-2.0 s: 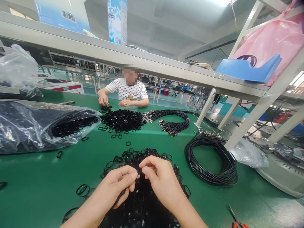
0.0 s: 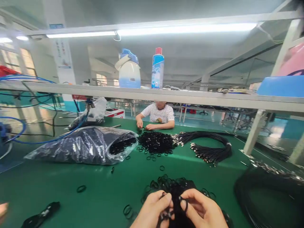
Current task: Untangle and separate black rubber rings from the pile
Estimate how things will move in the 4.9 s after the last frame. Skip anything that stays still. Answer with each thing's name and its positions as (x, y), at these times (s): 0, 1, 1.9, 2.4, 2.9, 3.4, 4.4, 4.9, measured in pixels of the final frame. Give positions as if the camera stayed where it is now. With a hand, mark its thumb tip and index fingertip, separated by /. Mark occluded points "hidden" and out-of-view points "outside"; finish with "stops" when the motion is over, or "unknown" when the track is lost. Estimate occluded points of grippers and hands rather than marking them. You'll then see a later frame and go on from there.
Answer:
bunch of black rubber rings: (169, 209) (171, 209) (170, 199) (166, 201) (165, 217) (164, 199) (173, 204) (171, 206)
left hand: (175, 189)/(172, 204) (176, 188)/(180, 209) (177, 191)/(175, 198) (180, 195)/(176, 209) (172, 195)/(171, 209) (168, 187)/(171, 188) (177, 183)/(186, 189) outside/(23, 160)
right hand: (180, 198)/(179, 200) (181, 205)/(177, 195) (185, 199)/(181, 196) (182, 201)/(180, 199) (185, 208)/(182, 206) (194, 201)/(183, 194) (184, 216)/(173, 212) unknown

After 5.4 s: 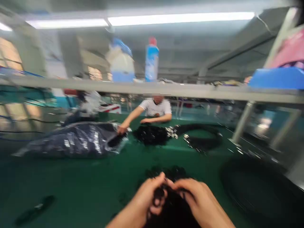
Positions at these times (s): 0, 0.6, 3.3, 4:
bunch of black rubber rings: (159, 194) (172, 188) hidden hidden
left hand: (161, 171)/(169, 181) (164, 165)/(177, 169) (175, 192)/(185, 191) (174, 215)/(186, 179)
right hand: (188, 193)/(174, 192) (188, 192)/(176, 191) (179, 191)/(175, 187) (185, 186)/(183, 182)

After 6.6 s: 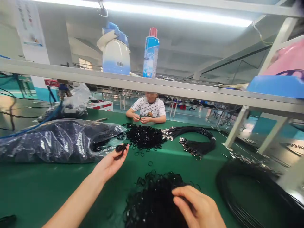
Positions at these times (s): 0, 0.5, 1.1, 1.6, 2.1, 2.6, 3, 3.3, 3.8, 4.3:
clump of tangled black rubber rings: (121, 149) (170, 199) (161, 204) (168, 201) (173, 197) (170, 198) (165, 197) (165, 197) (169, 196) (165, 191)
left hand: (121, 147)/(123, 143) (170, 190)/(175, 180) (164, 192)/(166, 185) (178, 195)/(177, 200) (183, 195)/(176, 198) (178, 193)/(174, 196) (171, 197)/(172, 202) (168, 200)/(171, 201) (170, 201)/(180, 198) (165, 193)/(169, 192)

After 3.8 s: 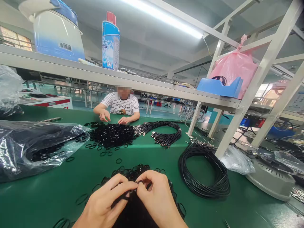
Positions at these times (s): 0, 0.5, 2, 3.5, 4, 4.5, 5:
clump of tangled black rubber rings: (127, 192) (123, 189) (121, 196) (131, 199) (124, 208) (110, 201) (125, 194)
left hand: (127, 196)/(138, 190) (124, 190)/(129, 188) (132, 194)/(134, 192) (127, 198)/(134, 199) (127, 205)/(136, 200) (122, 197)/(131, 185) (139, 190)/(137, 194)
right hand: (143, 188)/(134, 190) (133, 192)/(128, 194) (128, 203)/(124, 195) (143, 195)/(136, 192) (150, 199)/(144, 203) unknown

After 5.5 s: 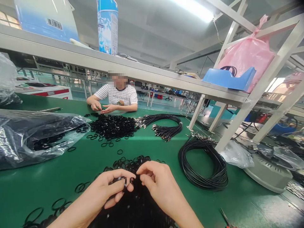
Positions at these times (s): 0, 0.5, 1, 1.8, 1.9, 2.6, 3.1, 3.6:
small bunch of black rubber rings: hidden hidden hidden (109, 190) (107, 188) (108, 207) (126, 190) (122, 184)
left hand: (133, 180)/(136, 181) (120, 188)/(132, 177) (131, 175)/(131, 181) (127, 187)/(127, 179) (125, 183)/(126, 176) (123, 174)/(133, 176) (136, 184)/(134, 192) (128, 177)/(126, 180)
right hand: (146, 177)/(137, 179) (128, 208)/(128, 205) (137, 189)/(132, 193) (138, 204)/(133, 204) (131, 222)/(130, 216) (138, 186)/(132, 188) (136, 188)/(131, 190) (128, 189)/(126, 182)

